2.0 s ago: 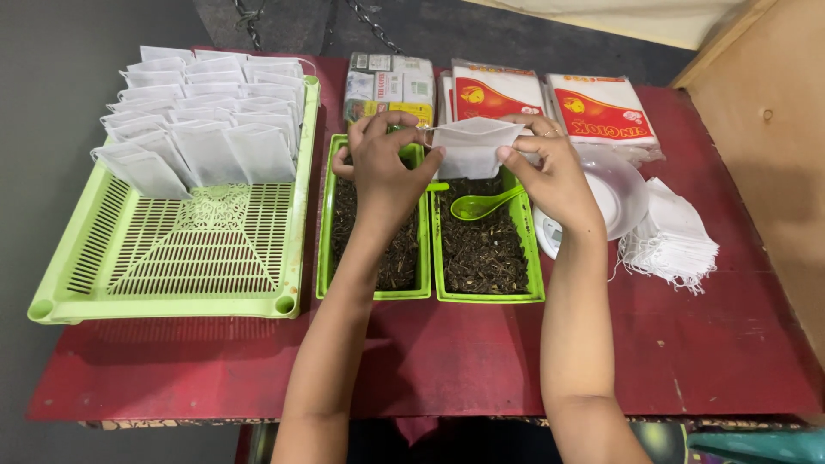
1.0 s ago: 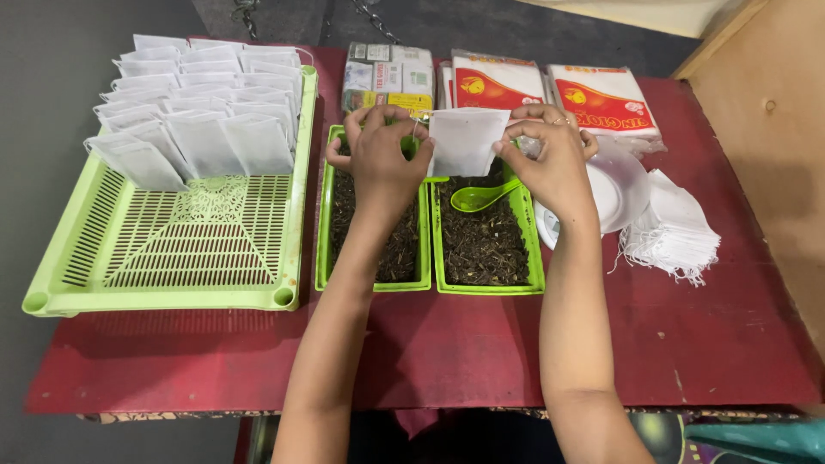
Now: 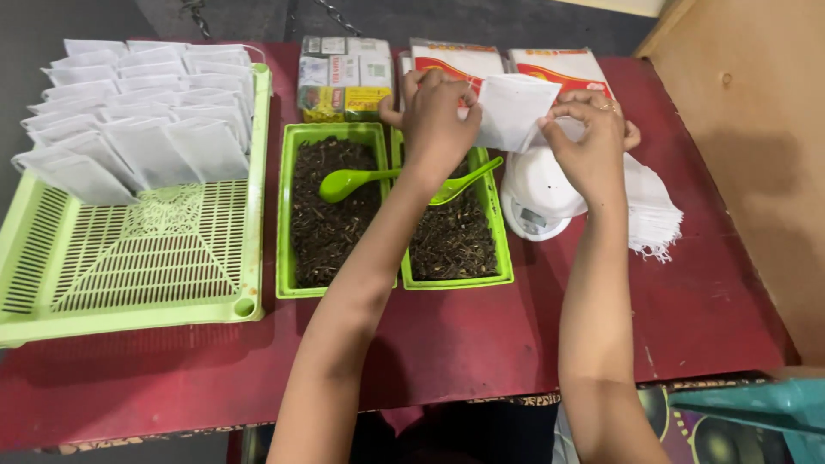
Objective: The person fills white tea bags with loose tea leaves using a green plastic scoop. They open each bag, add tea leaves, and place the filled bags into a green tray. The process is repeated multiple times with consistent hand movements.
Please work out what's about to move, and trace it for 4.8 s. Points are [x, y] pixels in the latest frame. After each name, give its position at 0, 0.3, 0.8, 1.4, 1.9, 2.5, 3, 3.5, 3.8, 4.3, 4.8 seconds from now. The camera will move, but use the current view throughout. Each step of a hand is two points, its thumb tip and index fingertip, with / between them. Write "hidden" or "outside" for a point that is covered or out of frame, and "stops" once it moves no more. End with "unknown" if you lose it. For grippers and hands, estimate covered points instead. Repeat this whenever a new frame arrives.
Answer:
white tea bag: [514, 112] [565, 113] [582, 129] [569, 137] [562, 138] [562, 138] [562, 138] [569, 137] [569, 138] [573, 120] [458, 93]
left hand: [475, 108]/[475, 115] [527, 109]/[524, 114] [548, 123]/[548, 121] [542, 132]/[541, 121] [518, 115]/[514, 108] [518, 112]/[515, 109] [543, 117]/[529, 117] [553, 124]/[557, 123] [553, 130]/[552, 126] [556, 118]/[548, 114] [431, 92]/[427, 86]
right hand: [542, 120]/[546, 120] [592, 122]/[596, 122] [599, 142]/[603, 141] [596, 150]/[595, 145] [627, 153]/[626, 149] [627, 150]/[625, 147] [607, 138]/[603, 138] [598, 142]/[597, 134] [594, 142]/[598, 140] [603, 129]/[608, 123] [485, 94]/[487, 89]

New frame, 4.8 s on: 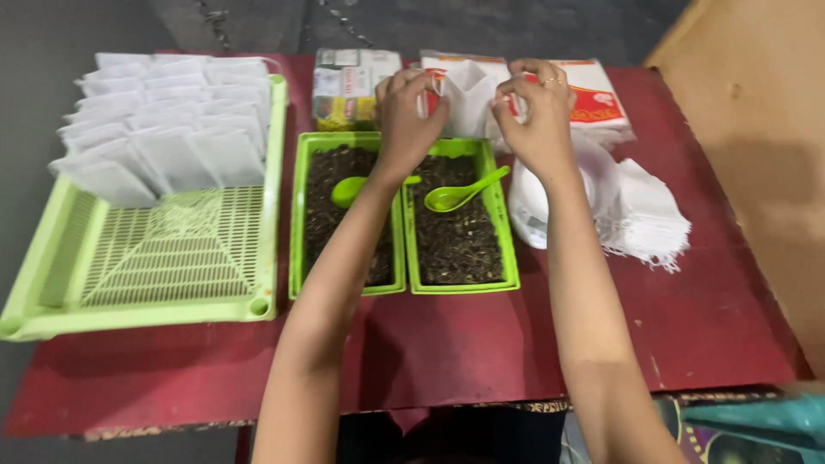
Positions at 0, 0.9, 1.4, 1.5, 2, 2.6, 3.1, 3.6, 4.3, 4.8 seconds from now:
white tea bag: [469, 101] [212, 151] [202, 169] [204, 170] [211, 171] [191, 175] stops
left hand: [443, 99]/[439, 94] [157, 149]/[154, 147] [147, 180]/[138, 179] [148, 179]/[139, 175] [153, 174]/[121, 138] [297, 122]/[283, 97] [472, 116]/[470, 103] [597, 155]/[596, 141] [643, 206]/[642, 191] [642, 205]/[640, 201]
right hand: [495, 102]/[497, 97] [217, 147]/[220, 146] [213, 169]/[213, 165] [214, 168]/[214, 164] [222, 159]/[213, 155] [328, 118]/[326, 111] [495, 112]/[496, 99] [629, 142]/[633, 129] [651, 215]/[656, 194] [641, 219]/[647, 202]

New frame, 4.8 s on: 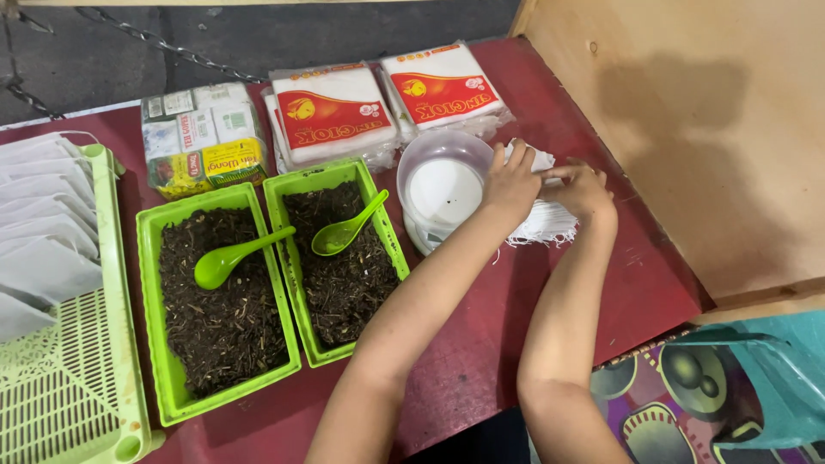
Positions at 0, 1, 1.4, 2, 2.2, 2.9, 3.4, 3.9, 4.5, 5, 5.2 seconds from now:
white tea bag: [539, 165] [522, 157] [380, 158] [291, 226] [291, 232] [286, 244] [292, 243] [276, 249] [273, 241] [272, 252] [280, 245]
left hand: [534, 182]/[532, 178] [508, 155]/[509, 143] [358, 153]/[352, 148] [260, 206]/[264, 207] [258, 209]/[268, 216] [261, 243]/[258, 226] [260, 245]/[244, 238] [246, 231]/[239, 227] [261, 239]/[260, 230] [234, 248]/[236, 244] [233, 252]/[230, 229]
right hand: [537, 197]/[539, 177] [524, 143]/[523, 135] [390, 181]/[378, 144] [302, 228]/[277, 209] [295, 218]/[283, 212] [288, 230]/[290, 220] [283, 234]/[299, 219] [285, 195]/[276, 204] [280, 242]/[275, 232] [287, 228]/[283, 220] [290, 224]/[287, 217]

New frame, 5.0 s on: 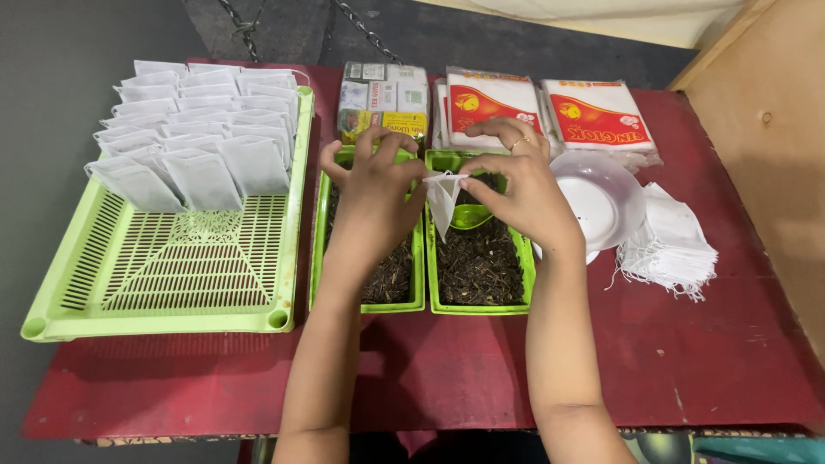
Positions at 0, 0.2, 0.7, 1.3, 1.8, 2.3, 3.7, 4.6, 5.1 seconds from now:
white tea bag: [443, 201] [449, 198] [452, 201] [441, 189] [448, 190] [453, 196] [455, 188] [455, 183] [456, 196]
left hand: [416, 188]/[420, 185] [418, 190]/[426, 170] [440, 203]/[427, 202] [436, 184]/[442, 165] [432, 186]/[433, 178] [445, 190]/[442, 183] [484, 218]/[467, 155] [443, 208]/[438, 192] [440, 217]/[434, 208]
right hand: [461, 186]/[461, 178] [464, 183]/[464, 177] [467, 183]/[466, 175] [457, 191]/[456, 161] [468, 181]/[466, 176] [471, 176]/[465, 172] [472, 182]/[474, 169] [487, 176]/[481, 153] [464, 184]/[467, 177]

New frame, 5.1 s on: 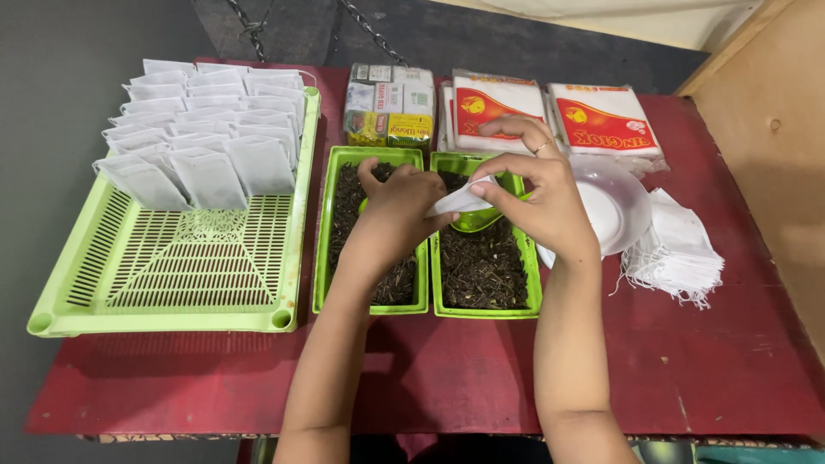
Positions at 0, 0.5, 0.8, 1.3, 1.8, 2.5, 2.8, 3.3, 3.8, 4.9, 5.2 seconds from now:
white tea bag: [462, 198] [458, 199] [458, 200] [441, 188] [436, 188] [434, 189] [433, 188] [435, 192] [436, 194] stops
green plastic scoop: [478, 219] [478, 219] [478, 219] [478, 219] [486, 216] [475, 202] [497, 172] [492, 186] [494, 214] [499, 185] [498, 189]
left hand: [445, 219]/[439, 210] [445, 218]/[441, 206] [451, 224]/[449, 200] [422, 201]/[424, 180] [413, 198]/[417, 180] [409, 196]/[414, 182] [404, 198]/[412, 178] [405, 198]/[413, 182] [407, 202]/[414, 186] [411, 208]/[417, 191] [410, 209]/[416, 192]
right hand: [470, 186]/[473, 180] [472, 199]/[474, 189] [463, 205]/[469, 195] [528, 205]/[533, 177] [534, 203]/[537, 193] [508, 180]/[511, 174] [535, 168]/[531, 165] [523, 176]/[523, 174] [515, 201]/[518, 198] [522, 173]/[523, 171] [526, 170]/[528, 174]

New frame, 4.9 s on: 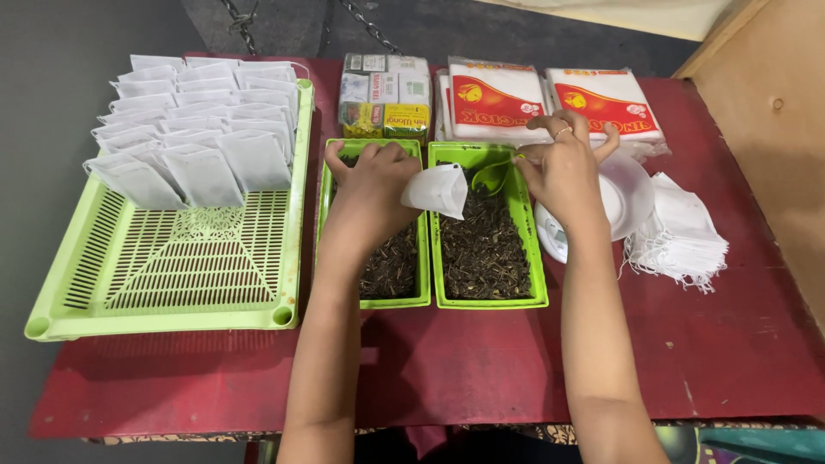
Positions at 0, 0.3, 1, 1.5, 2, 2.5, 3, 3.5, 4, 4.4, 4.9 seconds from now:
white tea bag: [436, 191] [436, 190] [437, 194] [438, 196] [440, 198] [439, 200] [434, 207] [434, 208] [432, 208] [432, 207] [445, 208]
green plastic scoop: [494, 175] [494, 179] [491, 189] [487, 173] [494, 194] [499, 195] [504, 190] [490, 201] [490, 201] [501, 194] [500, 179]
left hand: [407, 201]/[412, 183] [406, 202]/[412, 185] [411, 207]/[414, 186] [413, 210]/[420, 186] [416, 212]/[422, 186] [416, 216]/[422, 188] [419, 227]/[410, 204] [418, 228]/[409, 206] [417, 229]/[407, 207] [419, 228]/[406, 207] [436, 234]/[432, 213]
right hand: [518, 162]/[519, 161] [523, 160]/[525, 164] [523, 168]/[521, 164] [512, 164]/[509, 160] [516, 178]/[516, 174] [530, 167]/[530, 167] [545, 154]/[544, 156] [516, 173]/[514, 175] [521, 165]/[521, 171] [551, 153]/[547, 156] [571, 138]/[562, 144]

